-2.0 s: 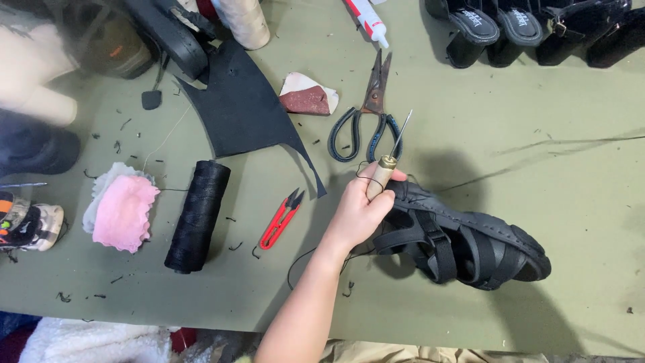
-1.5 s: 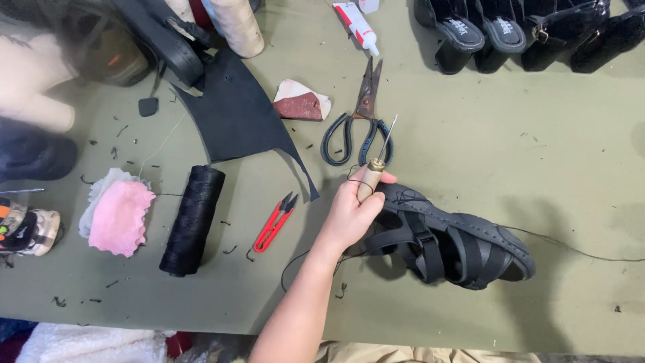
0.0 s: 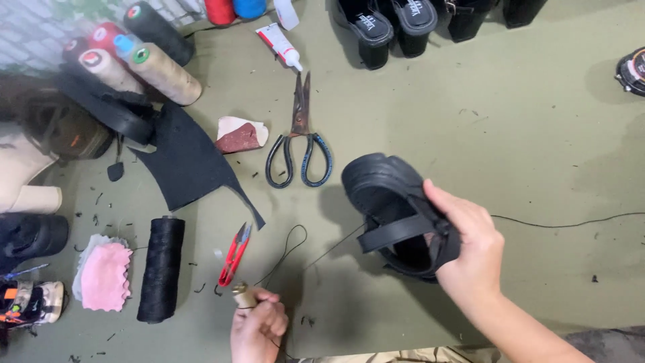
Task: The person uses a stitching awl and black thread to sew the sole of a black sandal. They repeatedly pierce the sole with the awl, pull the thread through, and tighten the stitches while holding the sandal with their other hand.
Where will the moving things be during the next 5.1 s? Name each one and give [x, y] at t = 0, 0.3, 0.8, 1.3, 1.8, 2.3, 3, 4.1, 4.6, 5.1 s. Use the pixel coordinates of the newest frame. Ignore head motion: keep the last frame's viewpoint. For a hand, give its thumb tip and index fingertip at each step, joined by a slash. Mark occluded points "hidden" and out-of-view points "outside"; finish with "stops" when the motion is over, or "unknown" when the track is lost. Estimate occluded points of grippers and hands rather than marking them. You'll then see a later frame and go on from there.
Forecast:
black strappy sandal: [398, 214] [408, 211] [404, 226] [406, 220] [382, 232] [353, 261] [367, 266] [370, 266] [373, 262] [381, 250]
wooden-handled stitching awl: [243, 295] [172, 282] [208, 299] [269, 309] [224, 283] [274, 225] [273, 228] [274, 227] [273, 225] [278, 220]
length of black thread: [328, 250] [325, 244] [323, 257] [329, 265] [295, 253] [426, 231] [357, 243] hidden hidden [454, 256]
left hand: [271, 305]/[270, 302] [187, 295]/[189, 302] [239, 281]/[237, 280] [285, 302]/[290, 296] [241, 287]/[241, 260] [288, 250]/[307, 211] [286, 253]/[305, 223] [288, 249]/[306, 223] [295, 250]/[306, 219] [296, 235]/[308, 206]
right hand: [424, 224]/[428, 191] [435, 222]/[442, 186] [430, 228]/[437, 197] [428, 225]/[436, 194] [421, 239]/[409, 208] [364, 252]/[339, 240] [352, 251]/[359, 253] unknown

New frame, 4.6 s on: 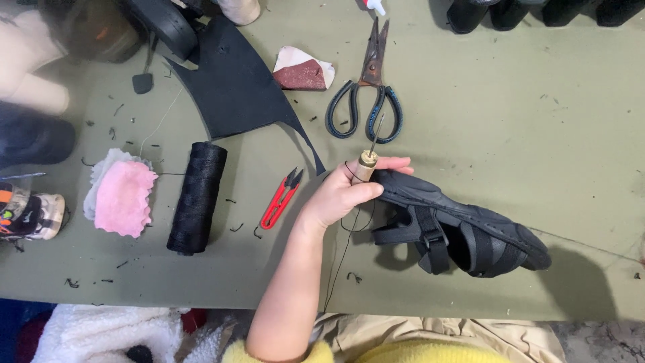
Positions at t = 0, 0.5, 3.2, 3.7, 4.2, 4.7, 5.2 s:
black strappy sandal: [459, 224] [468, 213] [456, 207] [456, 207] [456, 207] [456, 207] [465, 204]
wooden-handled stitching awl: [365, 166] [368, 162] [360, 133] [361, 136] [365, 142] [393, 159] [385, 163]
length of black thread: hidden [563, 226] [563, 226] [563, 226] [563, 226] [563, 226] [408, 192]
left hand: [386, 196]/[406, 165] [390, 180]/[404, 153] [381, 146]/[382, 130] [382, 148]/[384, 131] [387, 151]/[387, 133] [406, 161]/[406, 145] [400, 174]/[394, 155]

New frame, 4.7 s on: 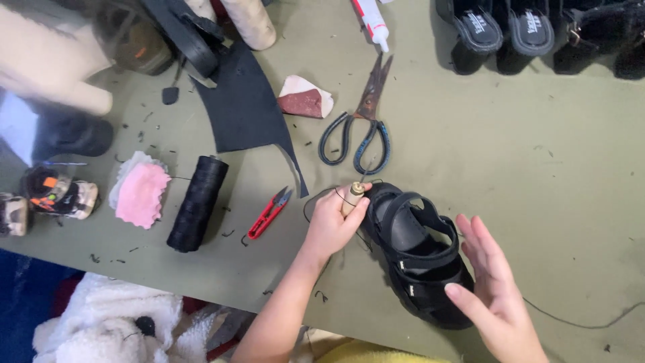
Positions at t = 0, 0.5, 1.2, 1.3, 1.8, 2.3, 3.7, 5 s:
wooden-handled stitching awl: [354, 197] [344, 200] [250, 234] [238, 240] [249, 157] [213, 165] [160, 164] [347, 272]
length of black thread: [549, 315] [360, 228] [345, 196] [328, 194] [316, 209] [368, 168] [331, 186] [331, 186]
left hand: [364, 200]/[369, 185] [353, 213]/[357, 193] [258, 263]/[233, 244] [254, 273]/[254, 218] [272, 196]/[244, 115] [241, 191]/[236, 133] [190, 193]/[171, 180] [347, 287]/[352, 254]
right hand: [452, 287]/[476, 221] [427, 290]/[453, 221] [412, 294]/[426, 241] [410, 293]/[425, 241] [418, 286]/[431, 243] [418, 287]/[433, 243] [423, 285]/[438, 242] [417, 287]/[435, 243]

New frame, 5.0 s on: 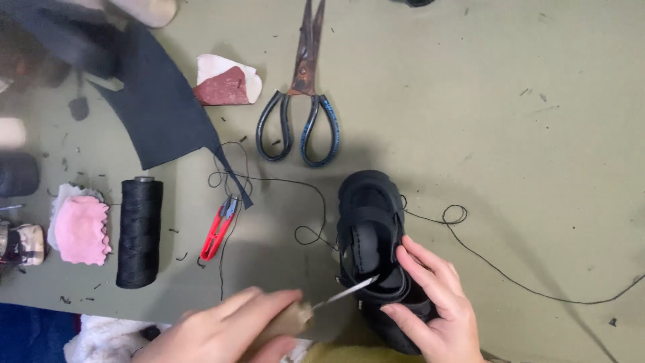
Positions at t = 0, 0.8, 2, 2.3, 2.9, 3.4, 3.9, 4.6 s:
black strappy sandal: [378, 252] [387, 252] [384, 251] [383, 252] [384, 251] [376, 243] [376, 236] [383, 225]
wooden-handled stitching awl: [290, 319] [346, 240] [343, 234] [343, 235] [344, 233] [340, 237] [341, 241] [344, 251]
left hand: [291, 339]/[297, 292] [342, 254]/[318, 258] [341, 250]/[314, 255] [342, 250]/[317, 252] [342, 247]/[318, 251] [339, 248]/[314, 248] [340, 255]/[316, 250] [341, 266]/[323, 251]
right hand: [386, 305]/[401, 252] [393, 304]/[426, 247] [390, 303]/[417, 245] [389, 303]/[418, 246] [390, 299]/[413, 245] [384, 299]/[399, 248] [399, 295]/[396, 248] [408, 282]/[397, 248]

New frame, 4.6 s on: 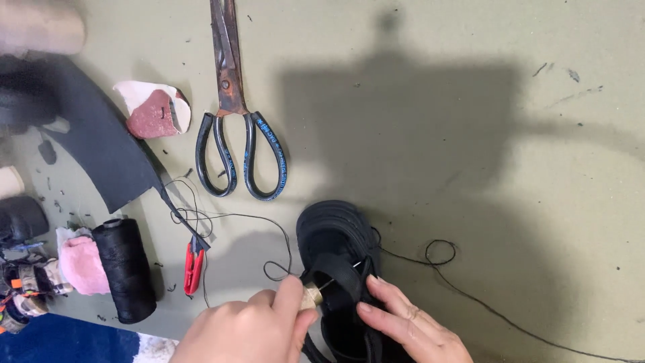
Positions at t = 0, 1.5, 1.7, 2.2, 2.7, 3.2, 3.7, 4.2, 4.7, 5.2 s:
black strappy sandal: [341, 280] [348, 270] [343, 265] [345, 279] [312, 308] [293, 346] [293, 337] [312, 286] [306, 247] [301, 261]
wooden-handled stitching awl: [309, 297] [327, 296] [334, 292] [333, 281] [281, 278] [238, 297] [241, 282] [249, 243] [242, 236] [234, 245]
length of black thread: [436, 264] [436, 264] [436, 264] [436, 264] [436, 264] [436, 264] [396, 274] [383, 190] [352, 136] [390, 133]
left hand: [305, 318]/[284, 300] [332, 307]/[298, 311] [341, 300]/[305, 301] [335, 293]/[308, 291] [283, 288]/[276, 281] [243, 303]/[219, 309] [248, 300]/[239, 276] [256, 259]/[255, 240] [247, 256]/[255, 234] [245, 259]/[243, 239]
right hand: outside/[356, 312] [381, 345]/[360, 306] [383, 347]/[359, 313] outside/[359, 309] outside outside [318, 247]/[308, 214] [353, 225]/[347, 198] [355, 219]/[351, 211] [425, 188]/[410, 207]

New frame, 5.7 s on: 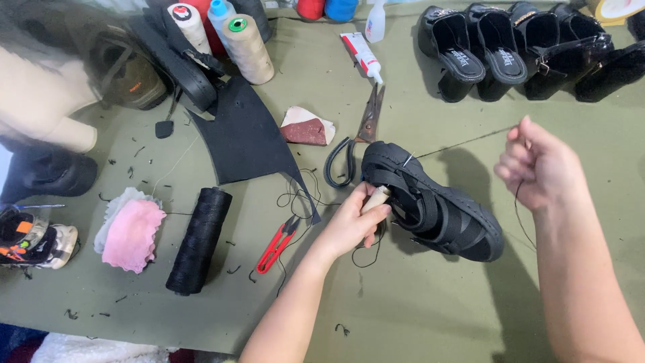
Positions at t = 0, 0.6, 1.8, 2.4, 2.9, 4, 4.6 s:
length of black thread: [474, 138] [460, 128] [448, 145] [431, 155] [431, 150] [419, 155] [417, 154]
right hand: [523, 119]/[517, 139] [506, 76]/[491, 89] [462, 105]/[461, 94] [426, 137]/[429, 137] [427, 149]/[426, 145] [426, 159]/[418, 160] [430, 159]/[424, 163]

